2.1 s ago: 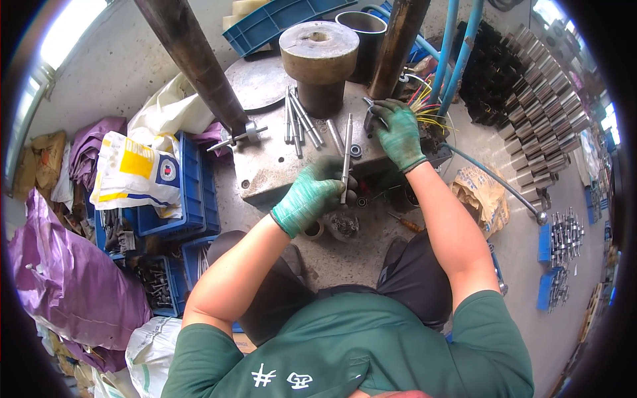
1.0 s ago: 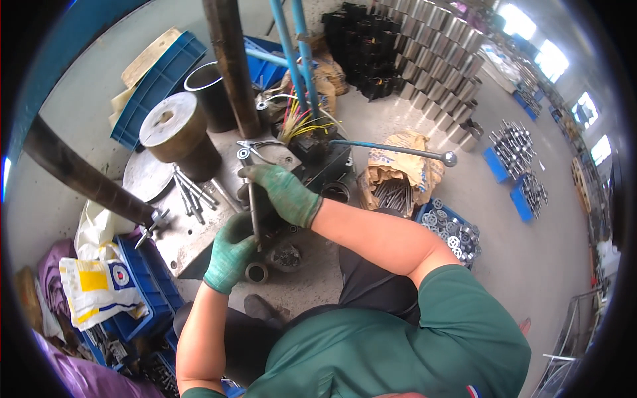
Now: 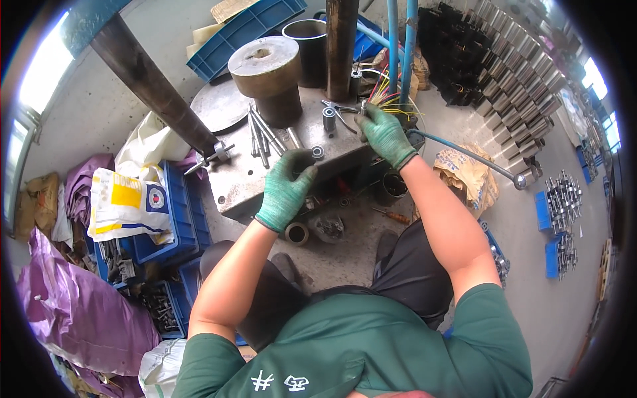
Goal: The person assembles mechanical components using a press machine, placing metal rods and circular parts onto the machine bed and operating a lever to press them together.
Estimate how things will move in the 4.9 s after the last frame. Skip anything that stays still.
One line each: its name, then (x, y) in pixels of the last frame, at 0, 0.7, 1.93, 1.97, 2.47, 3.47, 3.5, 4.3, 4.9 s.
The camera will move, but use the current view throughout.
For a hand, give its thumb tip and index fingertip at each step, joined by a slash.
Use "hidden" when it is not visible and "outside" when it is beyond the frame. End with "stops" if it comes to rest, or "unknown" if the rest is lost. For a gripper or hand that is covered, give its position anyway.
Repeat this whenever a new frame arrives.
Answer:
thin steel shaft: (363, 111) (434, 171) hidden hidden hidden (340, 179) (339, 180) (336, 186) (340, 179)
round slotted metal rotor: hidden hidden hidden hidden hidden (303, 135) (300, 129) (273, 41) (262, 49)
steel sleeve tube: (297, 141) (297, 141) (297, 141) (297, 141) (297, 141) (297, 141) (297, 141) (300, 149) (310, 143)
left hand: (313, 170)/(310, 154) (314, 199)/(321, 183) (321, 251)/(325, 240) (322, 251)/(326, 240) (329, 256)/(333, 246) (351, 202)/(356, 189) (352, 204)/(357, 191) (345, 191)/(349, 192) (340, 186)/(333, 172)
right hand: (358, 112)/(357, 105) (437, 175)/(434, 171) (446, 239)/(454, 238) (446, 241)/(456, 239) (469, 266)/(468, 271) (306, 145)/(312, 116) (305, 136)/(311, 107) (280, 51)/(285, 30) (308, 58)/(311, 35)

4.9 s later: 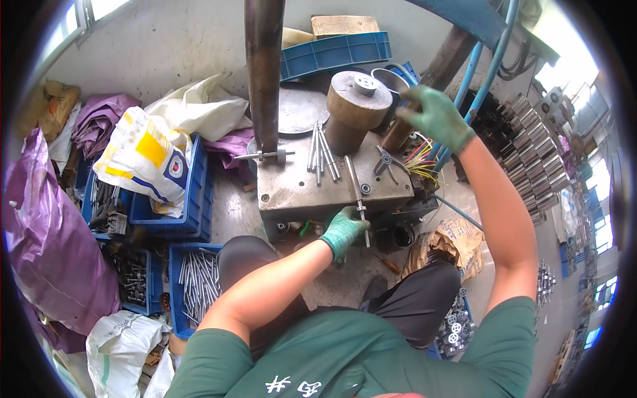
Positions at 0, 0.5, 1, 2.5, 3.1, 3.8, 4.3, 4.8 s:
thin steel shaft: (363, 217) (347, 211) (339, 70) (354, 59) (356, 60) hidden hidden hidden
small ball bearing: (361, 209) (347, 203) (334, 63) (355, 49) (358, 51) hidden hidden hidden
steel sleeve tube: (353, 177) (341, 157) (282, 29) (353, 14) (359, 22) (358, 34) stops
blue press lever with ball knob: (466, 215) (490, 226) (516, 197) (467, 231) stops
left hand: (363, 222)/(358, 208) (348, 219)/(345, 192) (337, 65)/(332, 49) (360, 63)/(359, 63) (361, 64)/(359, 63) (366, 58)/(361, 59) (363, 56)/(359, 63) (364, 57)/(359, 66)
right hand: (398, 111)/(402, 91) (491, 253)/(494, 239) (500, 151)/(510, 137) (469, 277)/(467, 275) (473, 271)/(474, 270) (475, 272)/(474, 270) stops

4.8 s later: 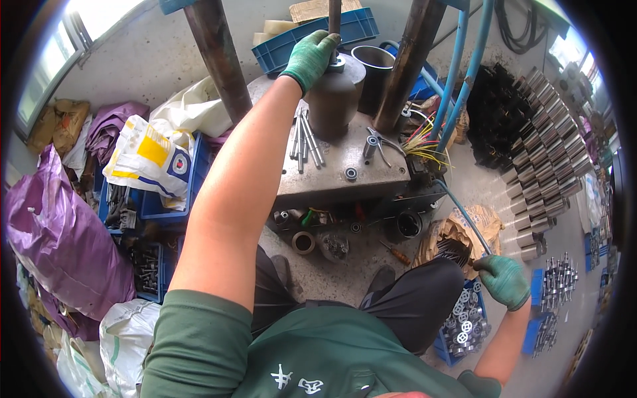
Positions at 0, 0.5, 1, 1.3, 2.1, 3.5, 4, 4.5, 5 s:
thin steel shaft: hidden hidden hidden hidden (342, 223) (245, 135) stops
small ball bearing: hidden hidden hidden hidden (341, 201) (241, 137) stops
round slotted metal rotor: (335, 65) (335, 65) (335, 65) (335, 65) (344, 221) (260, 132) stops
steel sleeve tube: (334, 17) (335, 17) (334, 18) (331, 14) (337, 163) stops
blue press lever with ball knob: (470, 221) (469, 217) (491, 179) (490, 157) (490, 186) (485, 213) stops
thin steel shaft: hidden hidden hidden hidden hidden (310, 140) (310, 140) (300, 145) (369, 184)
small ball bearing: hidden hidden hidden hidden hidden hidden hidden (380, 139) (382, 154)
left hand: (337, 37)/(337, 46) (337, 38)/(335, 46) (338, 38)/(337, 38) (337, 40)/(337, 38) (343, 189)/(351, 196) (240, 141)/(245, 141) (304, 163)/(301, 136) (309, 166)/(315, 152) (361, 220)/(364, 204)
right hand: (485, 271)/(480, 262) (490, 264)/(484, 254) (525, 142)/(528, 133) (512, 97)/(514, 95) (521, 159)/(524, 153) (370, 196)/(365, 182) (373, 152)/(374, 138) (378, 145)/(378, 136) (384, 161)/(379, 145)

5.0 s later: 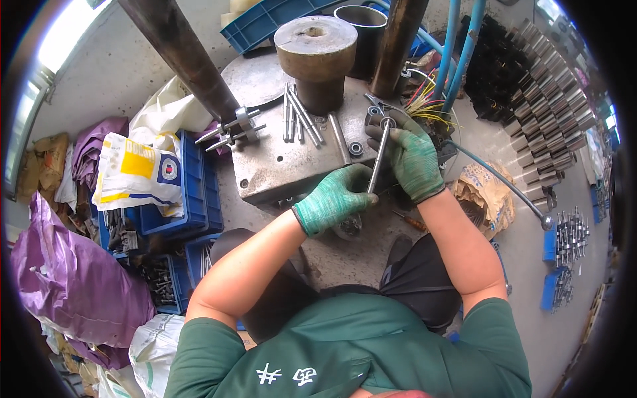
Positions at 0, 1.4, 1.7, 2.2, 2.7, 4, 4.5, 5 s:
thin steel shaft: (379, 159) (409, 164) (479, 215) hidden hidden hidden (479, 321) (476, 303)
small ball bearing: (388, 123) (408, 161) hidden hidden hidden hidden hidden (485, 294)
round slotted metal rotor: hidden hidden hidden hidden hidden hidden (484, 316) (501, 271)
left hand: (376, 201)/(376, 181) (366, 200)/(367, 185) (355, 219)/(360, 203) (349, 251)/(360, 235) (343, 255)/(347, 241) (338, 256)/(339, 244) (345, 261)/(347, 250) (386, 269)/(395, 251)
right hand: (393, 131)/(384, 113) (412, 161)/(399, 153) (477, 228)/(476, 224) (489, 301)/(490, 296) (493, 290)/(493, 288) (483, 284)/(488, 289) (498, 309)/(489, 308) (529, 282)/(494, 245)

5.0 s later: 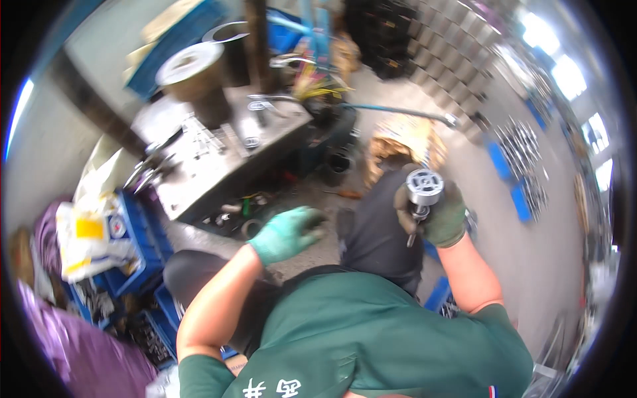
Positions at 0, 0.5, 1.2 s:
steel sleeve tube: (235, 140) (235, 140) (247, 138)
thin steel shaft: (415, 227) (278, 165) (284, 178)
small ball bearing: (419, 214) (272, 155) (283, 175)
round slotted metal rotor: (424, 186) (250, 134) (200, 48)
left hand: (320, 237)/(322, 218) (288, 175)/(290, 163) (297, 188)/(301, 187)
right hand: (459, 182)/(404, 167) (249, 146)/(251, 121) (193, 62)/(200, 42)

